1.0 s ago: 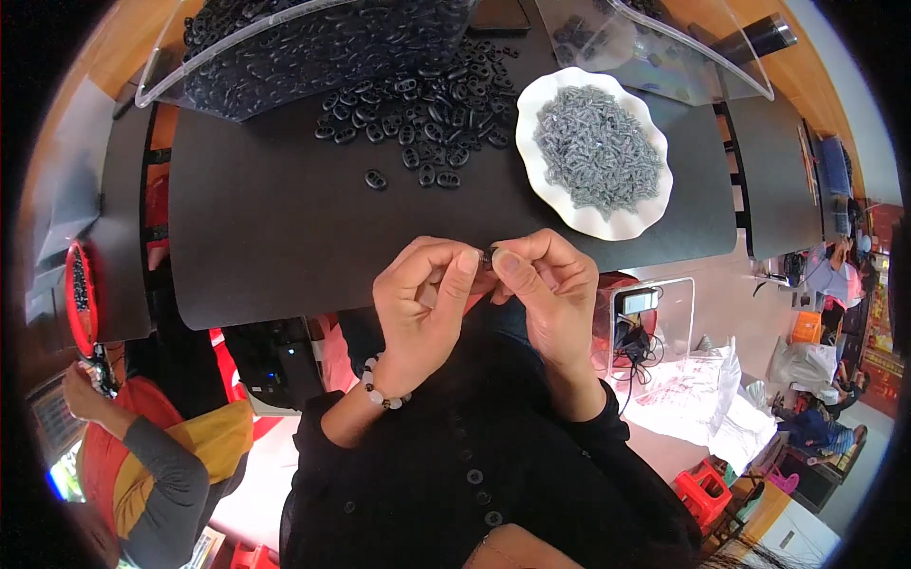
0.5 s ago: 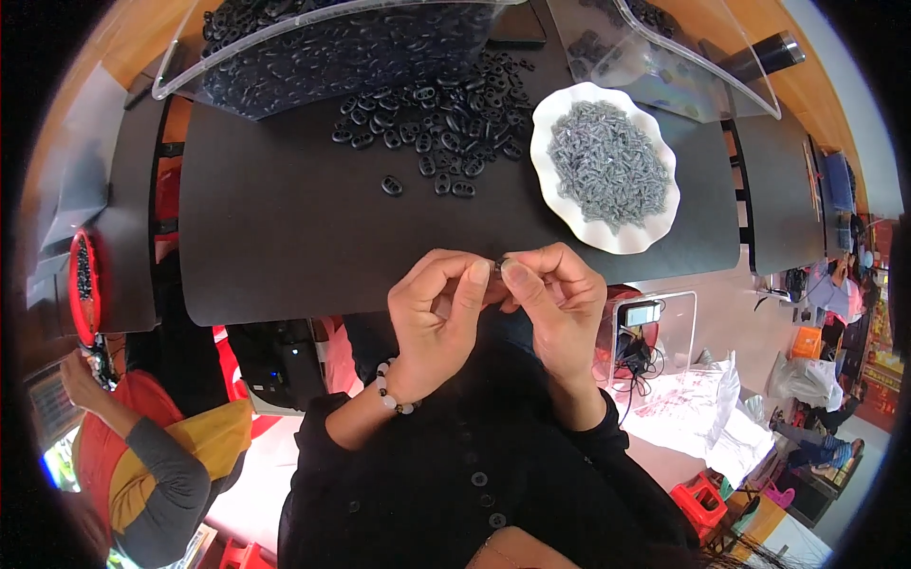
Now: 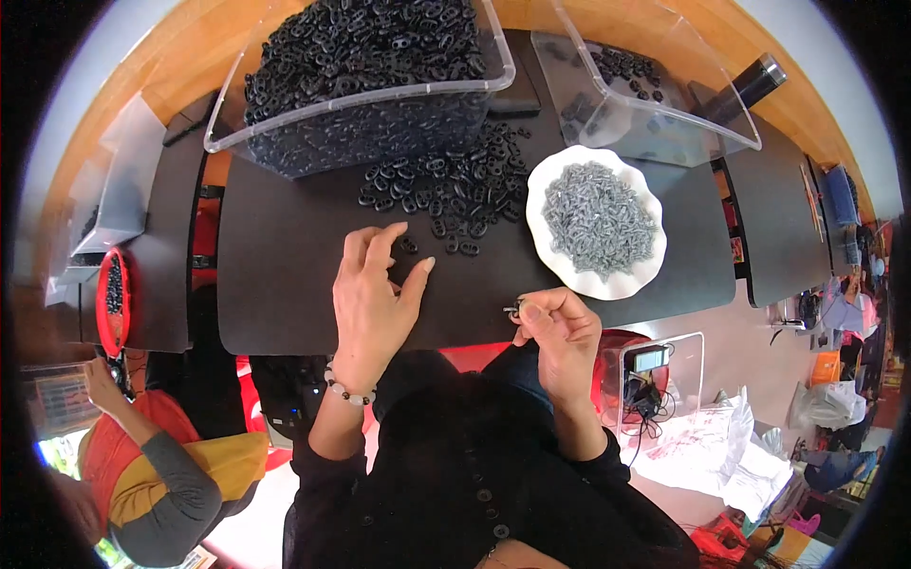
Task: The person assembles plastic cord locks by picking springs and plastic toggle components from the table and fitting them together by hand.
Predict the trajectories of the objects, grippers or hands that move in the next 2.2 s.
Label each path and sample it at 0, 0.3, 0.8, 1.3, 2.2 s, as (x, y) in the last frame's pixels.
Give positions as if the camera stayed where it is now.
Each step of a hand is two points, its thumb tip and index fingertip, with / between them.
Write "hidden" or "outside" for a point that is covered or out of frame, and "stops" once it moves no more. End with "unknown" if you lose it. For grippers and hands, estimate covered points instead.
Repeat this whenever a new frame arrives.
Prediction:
black oval cord lock housing: (408, 245) (403, 251) (454, 298) (482, 326) (340, 251)
black toggle plunger with spring: (515, 310) (512, 311) (505, 311) (510, 329) (531, 321)
left hand: (418, 262)/(400, 235) (417, 258)/(403, 239) (453, 313)/(451, 279) (478, 343)/(483, 304) (353, 254)/(347, 228)
right hand: (528, 308)/(525, 303) (525, 308)/(520, 303) (519, 308)/(516, 301) (521, 327)/(522, 319) (543, 321)/(543, 314)

